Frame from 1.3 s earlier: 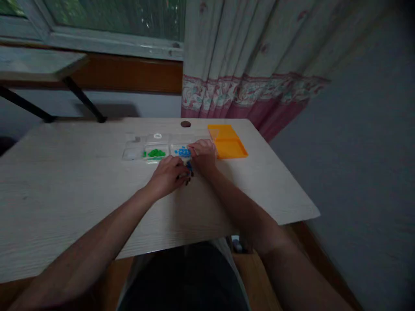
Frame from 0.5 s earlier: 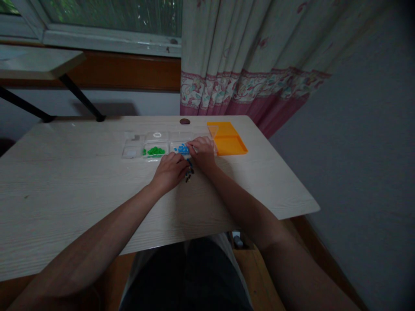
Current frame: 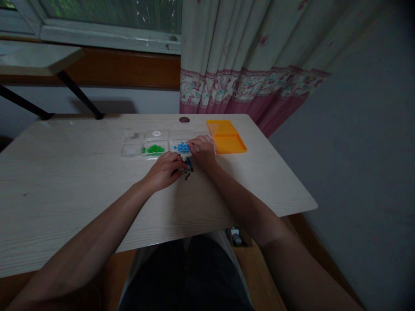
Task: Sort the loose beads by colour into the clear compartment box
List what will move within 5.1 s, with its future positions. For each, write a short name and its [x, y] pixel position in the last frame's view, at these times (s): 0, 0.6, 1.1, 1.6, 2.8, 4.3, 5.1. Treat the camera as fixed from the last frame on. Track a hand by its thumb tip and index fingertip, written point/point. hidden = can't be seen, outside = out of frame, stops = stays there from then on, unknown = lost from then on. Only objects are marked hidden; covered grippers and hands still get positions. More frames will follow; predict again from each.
small blue bead: hidden hidden [182, 162] [176, 154] hidden hidden hidden
left hand: [184, 170]/[188, 170] [185, 171]/[185, 172] [183, 164]/[181, 164] [176, 152]/[175, 158] [185, 165]/[187, 163] [182, 160]/[181, 160] [182, 224]/[177, 217]
right hand: [189, 143]/[187, 144] [188, 143]/[186, 145] [189, 145]/[187, 146] [180, 157]/[177, 155] [190, 143]/[189, 144] [186, 145]/[185, 147] [186, 146]/[185, 147]

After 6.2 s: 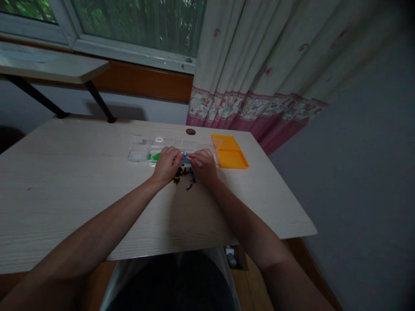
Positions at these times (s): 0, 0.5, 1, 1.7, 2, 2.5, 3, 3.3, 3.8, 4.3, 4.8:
left hand: [183, 152]/[182, 160] [184, 154]/[183, 160] [190, 171]/[193, 169] [188, 172]/[189, 171] [190, 173]/[189, 171] [190, 169]/[187, 169] [183, 156]/[181, 161] [185, 157]/[182, 162] [189, 168]/[189, 165] stops
right hand: [188, 157]/[186, 156] [186, 159]/[184, 158] [195, 153]/[194, 151] [194, 153]/[192, 153] [194, 153]/[192, 153] [195, 154]/[192, 153] [186, 162]/[184, 160] [185, 161]/[184, 162] [196, 153]/[195, 154] stops

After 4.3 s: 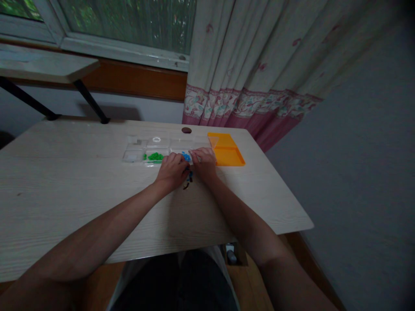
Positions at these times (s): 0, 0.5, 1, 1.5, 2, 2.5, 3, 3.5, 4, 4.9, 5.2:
left hand: [188, 171]/[187, 168] [187, 169]/[185, 168] [186, 164]/[182, 164] [180, 156]/[178, 161] [186, 170]/[182, 165] [184, 168]/[183, 168] [182, 159]/[180, 162] [180, 156]/[179, 160] [179, 156]/[179, 159] [187, 176]/[189, 175] [187, 175]/[187, 174]
right hand: [192, 153]/[190, 154] [191, 153]/[189, 155] [190, 154]/[188, 155] [182, 160]/[182, 161] [190, 153]/[188, 153] [190, 153]/[188, 154] [186, 156]/[184, 156] [181, 161]/[181, 161] [187, 155]/[188, 157] stops

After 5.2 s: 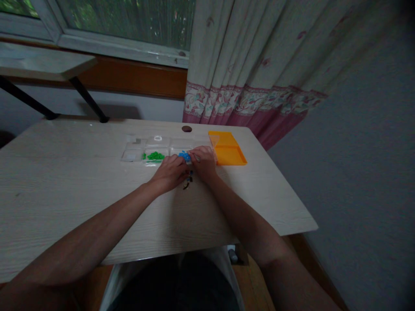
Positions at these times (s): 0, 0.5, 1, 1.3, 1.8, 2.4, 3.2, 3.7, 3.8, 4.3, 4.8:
left hand: [187, 174]/[187, 173] [183, 159]/[181, 160] [180, 154]/[179, 159] [179, 154]/[178, 159] [185, 168]/[186, 164] [187, 171]/[185, 171] [178, 154]/[176, 150] [178, 155]/[179, 152] [178, 155]/[180, 153] [188, 175]/[192, 171] [188, 173]/[187, 172]
right hand: [190, 153]/[188, 154] [188, 154]/[187, 154] [183, 159]/[180, 156] [183, 159]/[179, 158] [189, 154]/[188, 155] [189, 154]/[189, 154] [182, 160]/[180, 155] [181, 160]/[180, 160] [185, 156]/[184, 157] [191, 152]/[189, 151] [191, 152]/[189, 152]

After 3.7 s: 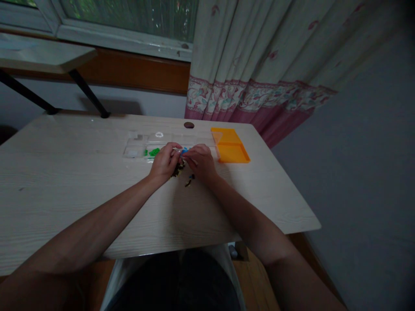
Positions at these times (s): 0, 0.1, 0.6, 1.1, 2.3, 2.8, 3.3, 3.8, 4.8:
small blue bead: hidden hidden hidden hidden [183, 153] [210, 189] [210, 189] [201, 178] [183, 154]
left hand: [180, 152]/[181, 148] [180, 152]/[182, 149] [189, 172]/[193, 168] [190, 170]/[189, 169] [183, 153]/[181, 157] [183, 154]/[182, 156] [209, 194]/[209, 188] [208, 188]/[207, 186] [184, 151]/[181, 157]
right hand: [183, 156]/[182, 157] [187, 153]/[185, 154] [193, 149]/[191, 148] [192, 148]/[191, 149] [186, 154]/[185, 154] [188, 159]/[188, 160] [195, 148]/[194, 149] [195, 148]/[194, 150] [186, 156]/[185, 154]

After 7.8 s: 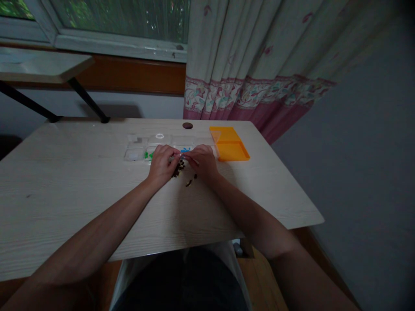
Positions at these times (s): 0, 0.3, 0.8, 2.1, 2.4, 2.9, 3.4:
left hand: [182, 155]/[180, 156] [179, 153]/[180, 154] [179, 155]/[177, 157] [180, 168]/[178, 169] [178, 165]/[177, 165] [179, 178]/[178, 172] [181, 175]/[178, 172]
right hand: [184, 157]/[182, 155] [185, 156]/[183, 155] [191, 149]/[191, 149] [190, 151]/[190, 152] [192, 150]/[190, 151] stops

